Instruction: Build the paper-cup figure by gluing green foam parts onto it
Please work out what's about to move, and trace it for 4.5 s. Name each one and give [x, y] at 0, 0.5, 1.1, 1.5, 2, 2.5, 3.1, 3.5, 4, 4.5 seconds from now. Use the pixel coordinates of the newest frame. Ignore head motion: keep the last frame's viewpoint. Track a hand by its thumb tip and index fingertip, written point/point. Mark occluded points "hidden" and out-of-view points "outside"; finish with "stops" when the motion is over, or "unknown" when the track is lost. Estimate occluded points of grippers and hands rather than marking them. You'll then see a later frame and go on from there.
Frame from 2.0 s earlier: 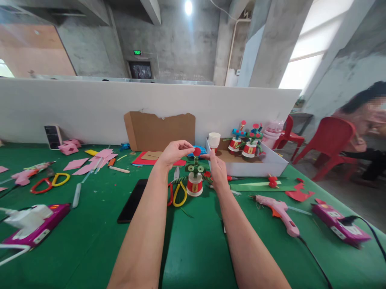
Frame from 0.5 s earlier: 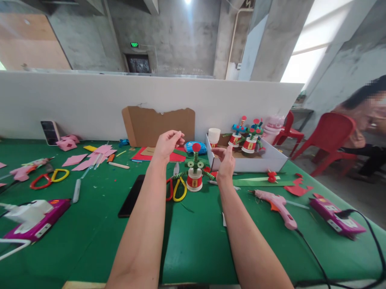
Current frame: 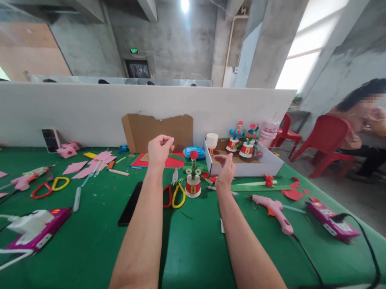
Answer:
small white paper roll: hidden hidden hidden [172, 185] [205, 223] stops
left hand: [174, 138]/[173, 142] [191, 174]/[189, 173] [193, 165]/[190, 166] [173, 184]/[169, 195] [203, 226]/[205, 233] [205, 224]/[202, 217] [205, 228]/[203, 216] [206, 225]/[207, 218] [206, 227]/[207, 218] [204, 229]/[205, 219]
right hand: [231, 154]/[215, 158] [231, 181]/[221, 189] [221, 212]/[217, 219] [215, 214]/[211, 217] [206, 224]/[201, 219] [205, 226]/[202, 217] [208, 225]/[204, 216] stops

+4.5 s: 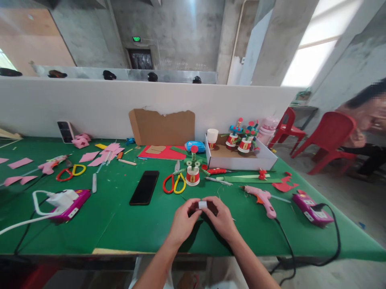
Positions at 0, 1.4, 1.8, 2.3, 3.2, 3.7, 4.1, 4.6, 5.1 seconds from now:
small white paper roll: [203, 205] [180, 207] [185, 200] [240, 198] [236, 208] [204, 227] [200, 234] [199, 233] [198, 242]
long wide green strip: [179, 150] hidden [161, 140] [207, 230] [216, 222] [202, 211] [201, 210] [202, 209] [204, 215]
left hand: [200, 210]/[201, 202] [183, 153]/[184, 156] [146, 144]/[148, 146] [191, 218]/[198, 216] [225, 265]/[228, 260] [193, 247]/[199, 246] [194, 245]/[198, 248] [197, 237]/[194, 244] [195, 248]/[192, 253]
right hand: [204, 207]/[202, 202] [183, 201]/[182, 202] [188, 196]/[186, 199] [241, 200]/[240, 196] [239, 209]/[236, 206] [207, 232]/[206, 225] [203, 239]/[201, 235] [203, 239]/[201, 237] [200, 251]/[193, 229]

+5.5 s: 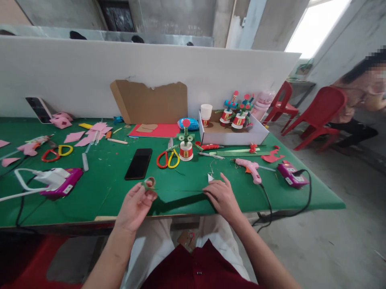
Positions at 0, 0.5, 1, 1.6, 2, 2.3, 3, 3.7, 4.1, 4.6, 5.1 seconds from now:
small white paper roll: [190, 192] [187, 176] [185, 163] stops
long wide green strip: [180, 193] [187, 181] [204, 173] [230, 157] [239, 155] [241, 157] [242, 159] [241, 158] [277, 119] [231, 199] [192, 176]
left hand: [146, 185]/[147, 186] [150, 180]/[146, 181] [169, 175]/[166, 177] [178, 186]/[181, 185] [182, 191]/[187, 191] [182, 191]/[186, 192] [183, 192]/[187, 192] [183, 190]/[188, 191] [182, 189]/[187, 191] [174, 187]/[178, 187] [178, 194]/[188, 191]
right hand: [206, 191]/[202, 193] [225, 177]/[227, 181] [236, 162]/[237, 163] [256, 151]/[265, 151] [262, 148]/[270, 150] [265, 150]/[271, 150] [276, 161]/[274, 159] [271, 153]/[271, 151] [310, 100]/[315, 99] [197, 209]/[188, 215] [188, 211]/[177, 208]

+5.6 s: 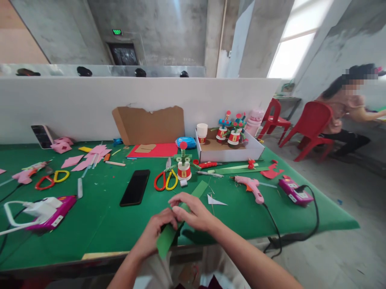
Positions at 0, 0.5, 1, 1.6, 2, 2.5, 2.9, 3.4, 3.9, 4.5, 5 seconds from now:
long wide green strip: [181, 217] [180, 206] [195, 194] stops
brown cardboard sheet: [150, 126] [150, 126] [150, 126] [150, 126] [150, 126] [150, 126] [150, 126] [144, 126] [148, 134] [157, 147] [152, 140]
blue plastic packet: [186, 143] [186, 143] [188, 135] [189, 138] [189, 141] [188, 144] [188, 142] stops
left hand: [175, 225]/[176, 233] [160, 148]/[165, 146] [180, 139]/[183, 139] [182, 146]/[186, 145] unknown
right hand: [171, 210]/[168, 207] [153, 220]/[158, 217] [155, 215]/[158, 213] [156, 212]/[158, 211] [156, 213]/[158, 211] [156, 213]/[158, 211] [155, 213]/[158, 211] [156, 210]/[159, 210] stops

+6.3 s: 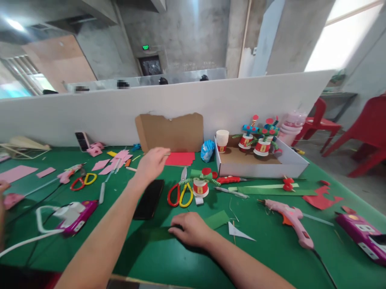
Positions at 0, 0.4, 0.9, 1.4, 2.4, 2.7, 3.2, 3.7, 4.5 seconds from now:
long wide green strip: [187, 229] [214, 228] [194, 231] [201, 219] [228, 259] [226, 259] outside [183, 273] [173, 268]
white triangular paper scrap: [238, 232] [238, 232] [238, 232] [239, 227] [241, 217] [240, 237] hidden hidden hidden
left hand: [166, 157]/[171, 150] [180, 229]/[187, 216] [179, 231]/[182, 232] [171, 234]/[174, 232] [182, 261]/[184, 269] [181, 260]/[184, 266] [171, 236]/[172, 236] [175, 227]/[177, 228] [174, 224]/[178, 224]
right hand: [169, 231]/[170, 231] [182, 229]/[182, 231] [209, 228]/[205, 225] [227, 258]/[225, 235] [239, 218]/[236, 205] [235, 215]/[229, 210] outside [192, 227]/[187, 223] [204, 263]/[201, 268]

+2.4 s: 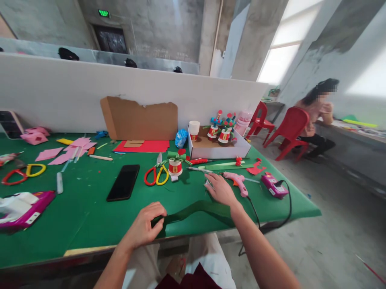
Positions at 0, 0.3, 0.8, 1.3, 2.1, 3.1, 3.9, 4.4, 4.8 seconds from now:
long wide green strip: [198, 206] [196, 207] [159, 235] [163, 226] [155, 223] [173, 226] [193, 212] [200, 228] [197, 225]
white triangular paper scrap: [207, 184] [207, 197] hidden hidden hidden hidden hidden hidden hidden
left hand: [162, 217]/[165, 222] [162, 216]/[165, 220] [152, 201]/[152, 203] [155, 195]/[157, 197] [155, 194]/[158, 194] [177, 198]/[175, 199] [176, 187]/[174, 183] [176, 187]/[171, 188] [171, 177]/[169, 181]
right hand: [206, 184]/[204, 177] [203, 183]/[199, 181] [178, 238]/[170, 235] [170, 196]/[165, 195] [180, 217]/[178, 220] [180, 183]/[183, 190] [178, 193]/[181, 190] [175, 199]/[182, 197] [175, 195]/[182, 196]

